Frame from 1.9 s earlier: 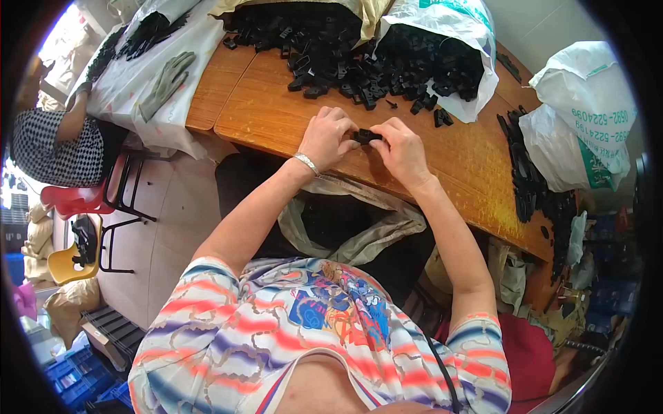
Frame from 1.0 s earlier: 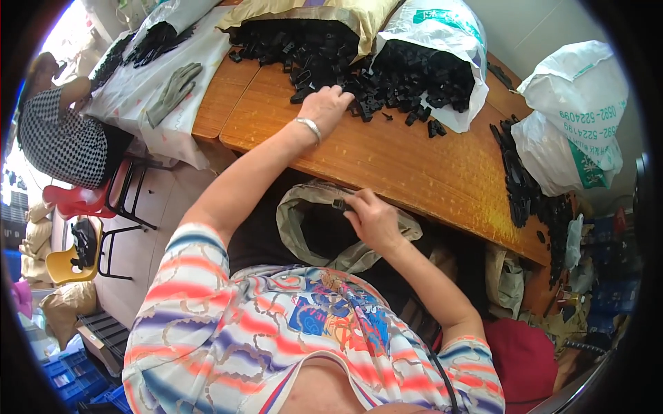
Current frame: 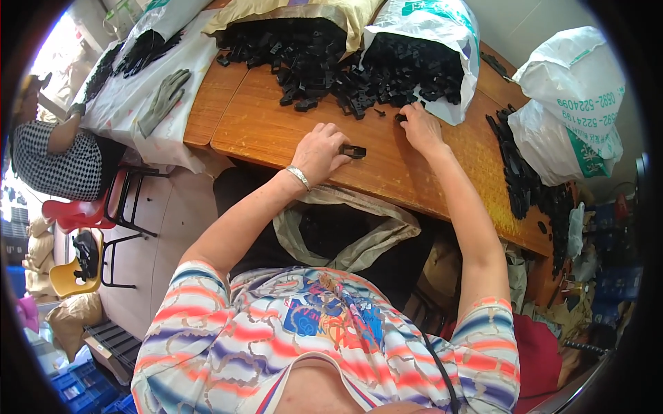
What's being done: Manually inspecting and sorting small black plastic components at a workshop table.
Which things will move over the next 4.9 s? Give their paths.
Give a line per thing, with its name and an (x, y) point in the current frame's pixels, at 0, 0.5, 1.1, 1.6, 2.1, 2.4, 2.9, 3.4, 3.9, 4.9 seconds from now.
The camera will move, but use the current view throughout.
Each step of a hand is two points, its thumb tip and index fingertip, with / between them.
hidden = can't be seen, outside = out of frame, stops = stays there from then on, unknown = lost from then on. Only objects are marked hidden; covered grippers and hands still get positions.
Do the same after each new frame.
black plastic buckle insert: (401, 117) (397, 138) (365, 143) (354, 152) hidden hidden hidden hidden hidden hidden
black plastic buckle insert: hidden hidden hidden hidden hidden hidden (426, 122) (410, 141) (410, 155) hidden
left hand: (345, 158)/(345, 141) (344, 155)/(343, 137) (343, 154)/(341, 140) (345, 157)/(342, 144) (338, 154)/(345, 146) (338, 117)/(347, 109) (346, 154)/(347, 145) (344, 160)/(352, 143) stops
right hand: (405, 121)/(402, 113) (400, 134)/(402, 133) (369, 147)/(373, 139) (361, 158)/(362, 148) (362, 165)/(361, 156) (343, 229)/(341, 212) (423, 133)/(427, 128) (409, 135)/(410, 144) (414, 155)/(406, 146) (364, 167)/(365, 160)

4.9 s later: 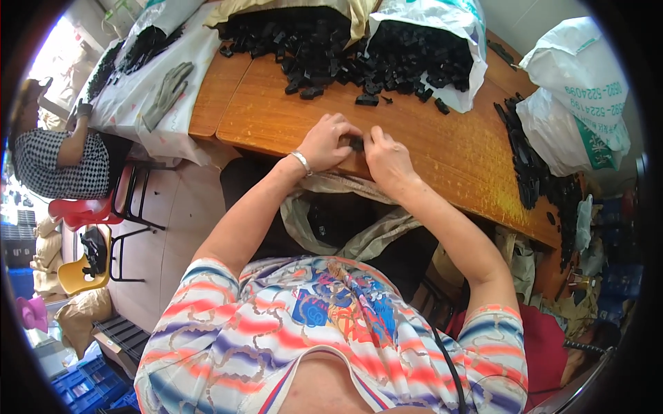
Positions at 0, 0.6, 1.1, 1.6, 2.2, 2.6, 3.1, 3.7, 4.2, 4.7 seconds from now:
black plastic buckle frame: (367, 100) (364, 113) (362, 130) (390, 146) (388, 142) (384, 143) hidden hidden hidden hidden
black plastic buckle insert: (441, 106) (441, 106) (427, 106) (418, 140) (400, 145) hidden hidden hidden hidden hidden
black plastic buckle frame: hidden hidden hidden hidden hidden hidden (314, 93) (364, 119) (373, 135) (364, 132)
black plastic buckle insert: hidden hidden hidden hidden hidden hidden hidden (378, 91) (396, 134) (377, 133)
left hand: (347, 145)/(355, 134) (358, 106)/(355, 105) (355, 137)/(351, 125) (380, 151)/(385, 143) (380, 146)/(383, 134) (380, 145)/(382, 134) (312, 101)/(312, 88) (360, 133)/(359, 122) (365, 131)/(376, 128) (359, 141)/(359, 127)
right hand: (371, 154)/(371, 147) (406, 148)/(405, 146) (425, 108)/(432, 104) (417, 147)/(423, 139) (397, 149)/(400, 139) (392, 155)/(394, 141) (352, 195)/(350, 187) (380, 95)/(380, 87) (396, 140)/(404, 133) (375, 138)/(378, 128)

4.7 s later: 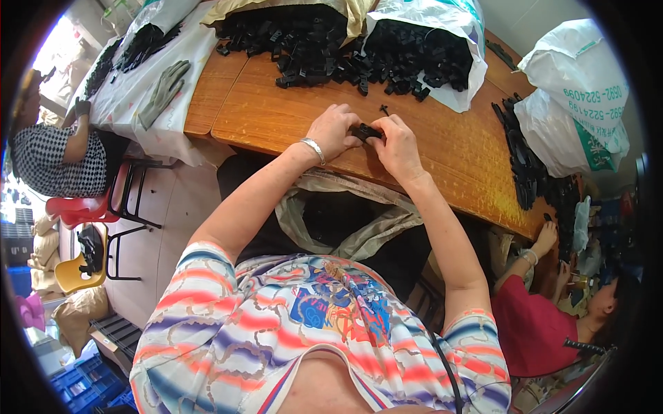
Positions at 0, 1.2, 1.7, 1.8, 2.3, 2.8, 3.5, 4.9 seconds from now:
black plastic buckle frame: (362, 131) (361, 161) stops
black plastic buckle frame: hidden hidden (376, 126) (377, 129) (371, 125) (369, 126) (368, 123) (376, 154)
black plastic buckle insert: hidden hidden (396, 91) (401, 95) (395, 132) (376, 129) hidden hidden
left hand: (356, 141)/(357, 126) (361, 91)/(363, 87) (366, 135)/(370, 125) (364, 136)/(372, 125) (362, 128)/(363, 116) (362, 130)/(363, 118) (366, 123)/(361, 118) (366, 131)/(369, 116)
right hand: (372, 138)/(375, 128) (404, 91)/(401, 80) (392, 94)/(399, 88) (397, 95)/(402, 89) (401, 140)/(401, 129) (385, 134)/(378, 121) (381, 137)/(379, 127) (408, 92)/(411, 82)

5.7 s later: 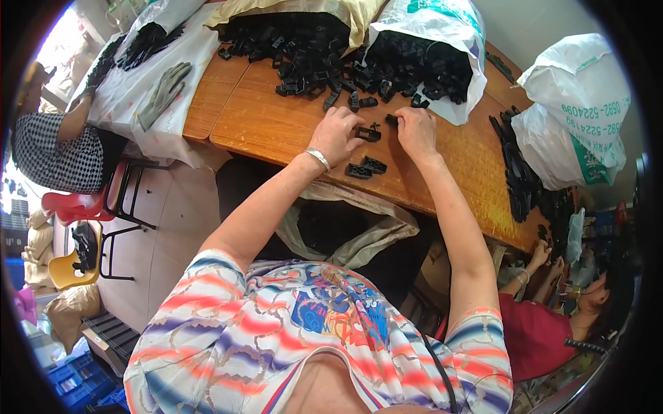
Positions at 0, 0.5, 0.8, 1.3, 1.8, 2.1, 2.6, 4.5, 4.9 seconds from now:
black plastic buckle frame: (368, 134) (367, 136) (364, 136) (362, 137) (377, 163) stops
black plastic buckle insert: (392, 121) (381, 121) (375, 135) hidden hidden hidden hidden hidden hidden
black plastic buckle frame: hidden hidden hidden hidden (333, 100) (351, 122) (378, 141) (377, 154) (377, 154)
left hand: (359, 140)/(361, 124) (357, 139)/(357, 127) (357, 139)/(359, 128) (357, 138)/(359, 128) (331, 104)/(330, 97) (347, 117)/(343, 113) (364, 138)/(376, 131) (355, 123)/(363, 118) (356, 118)/(355, 108)
right hand: (399, 118)/(397, 114) (389, 129)/(390, 119) (377, 141)/(376, 132) (378, 145)/(374, 136) (400, 136)/(408, 126) (403, 142)/(409, 131) (401, 149)/(406, 141) (392, 135)/(381, 127) (385, 106)/(386, 98)

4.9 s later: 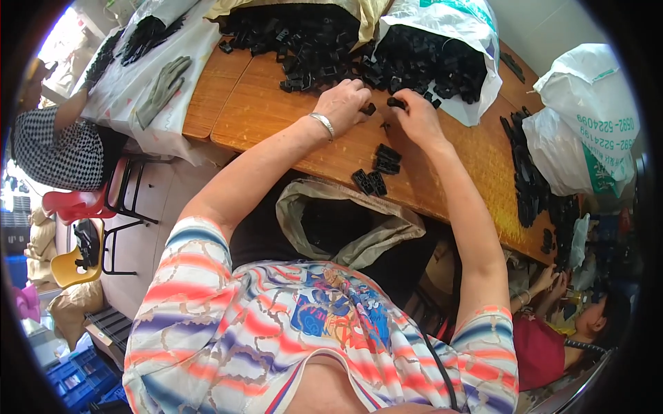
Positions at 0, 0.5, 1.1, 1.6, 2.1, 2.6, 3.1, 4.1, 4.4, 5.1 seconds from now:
black plastic buckle frame: (368, 109) (376, 126) (370, 128) (374, 133) (378, 138) hidden hidden hidden hidden hidden
black plastic buckle insert: (397, 102) (413, 139) (384, 129) hidden hidden hidden hidden hidden hidden hidden
black plastic buckle frame: hidden hidden hidden hidden hidden hidden (325, 92) (377, 130) (366, 136) (368, 137)
black plastic buckle insert: hidden hidden hidden hidden hidden hidden hidden (427, 110) (409, 144) (378, 139)
left hand: (364, 115)/(363, 105) (364, 121)/(381, 109) (363, 135)/(364, 122) (369, 127)/(362, 123) (371, 125)/(370, 118) (331, 203)/(329, 199) (325, 101)/(326, 90) (369, 142)/(365, 134) (382, 163)/(378, 154) (361, 143)/(363, 130)
right hand: (395, 103)/(395, 95) (416, 139)/(420, 140) (380, 134)/(381, 122) (380, 138)/(378, 128) (391, 133)/(382, 123) (361, 217)/(350, 209) (375, 223)/(366, 215) (428, 114)/(431, 106) (407, 148)/(413, 142) (379, 143)/(380, 133)

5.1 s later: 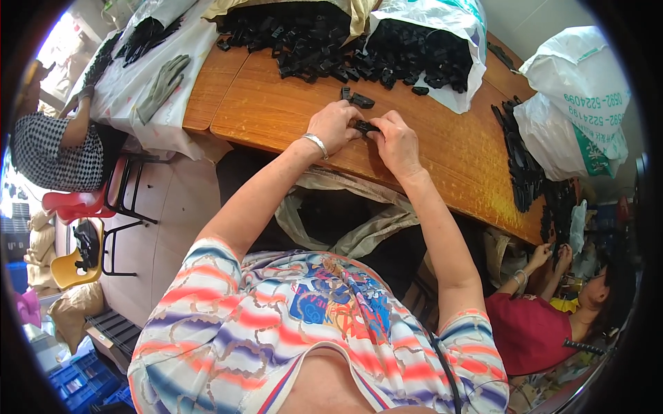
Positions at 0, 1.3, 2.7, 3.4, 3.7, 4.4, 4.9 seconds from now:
black plastic buckle frame: (363, 100) (374, 127) (358, 132) (361, 136) hidden hidden hidden
black plastic buckle insert: (420, 90) (419, 91) (375, 129) hidden hidden hidden hidden
black plastic buckle frame: (345, 93) (345, 93) (345, 93) (345, 93) (345, 92) (367, 119) (366, 124)
black plastic buckle insert: hidden hidden hidden hidden hidden (393, 84) (385, 112)
left hand: (356, 132)/(357, 120) (364, 127)/(364, 124) (354, 138)/(354, 126) (352, 136)/(356, 126) (346, 96)/(337, 95) (367, 128)/(364, 108) (355, 128)/(357, 115)
right hand: (373, 131)/(374, 121) (418, 98)/(416, 90) (371, 135)/(373, 125) (371, 143)/(367, 128) (342, 215)/(336, 198) (396, 88)/(395, 79) (382, 119)/(389, 111)

